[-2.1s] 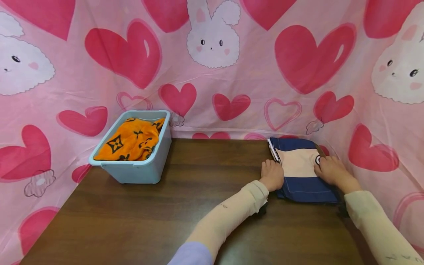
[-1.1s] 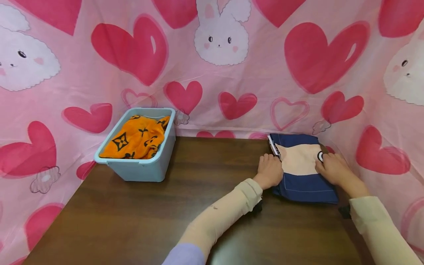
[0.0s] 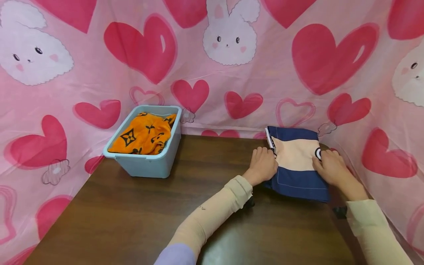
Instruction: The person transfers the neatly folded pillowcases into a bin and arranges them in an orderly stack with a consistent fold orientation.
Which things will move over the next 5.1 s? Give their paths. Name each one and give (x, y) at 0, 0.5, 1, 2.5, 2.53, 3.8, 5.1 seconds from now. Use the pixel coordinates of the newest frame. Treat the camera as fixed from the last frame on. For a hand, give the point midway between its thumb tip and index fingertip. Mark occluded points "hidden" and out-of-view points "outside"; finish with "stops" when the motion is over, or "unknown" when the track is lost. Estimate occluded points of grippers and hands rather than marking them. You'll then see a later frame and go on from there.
folded navy and cream pillowcase: (296, 158) (292, 158) (286, 158) (261, 156) (261, 156) (242, 155) (230, 157)
left hand: (273, 160) (270, 160) (264, 159) (237, 158) (236, 158) (216, 159) (203, 160)
right hand: (319, 160) (313, 161) (308, 160) (284, 160) (284, 160) (265, 159) (252, 160)

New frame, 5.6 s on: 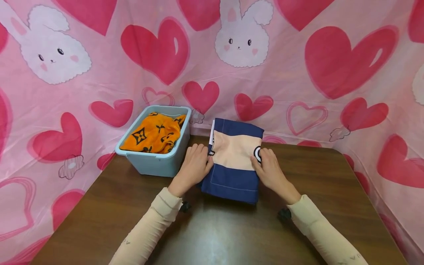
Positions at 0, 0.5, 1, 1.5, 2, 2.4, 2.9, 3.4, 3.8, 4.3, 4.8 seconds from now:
folded navy and cream pillowcase: (234, 157) (229, 152) (227, 145) (223, 140) (222, 137) (219, 134) (215, 131) (212, 128) (207, 125) (203, 121) (198, 119)
left hand: (208, 158) (204, 153) (200, 145) (197, 140) (194, 137) (190, 134) (186, 131) (182, 125) (177, 122) (172, 119) (165, 119)
right hand: (256, 161) (251, 156) (247, 148) (246, 144) (246, 141) (244, 138) (239, 134) (235, 129) (232, 126) (228, 121) (222, 120)

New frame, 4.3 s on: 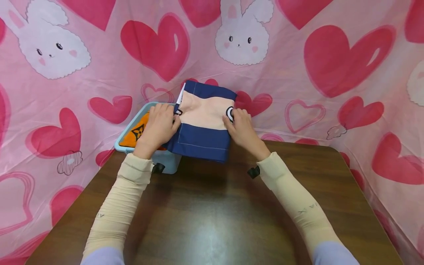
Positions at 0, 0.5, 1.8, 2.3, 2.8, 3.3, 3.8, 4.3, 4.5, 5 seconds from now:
folded navy and cream pillowcase: (203, 119) (198, 116) (183, 112) (177, 111) (169, 110) (162, 111) (158, 111) (155, 117) (155, 119) (157, 121)
left hand: (172, 116) (165, 116) (150, 109) (144, 107) (136, 104) (130, 104) (126, 104) (124, 111) (126, 115) (128, 121)
right hand: (227, 119) (222, 117) (207, 113) (199, 112) (191, 112) (184, 113) (179, 112) (175, 116) (175, 119) (176, 124)

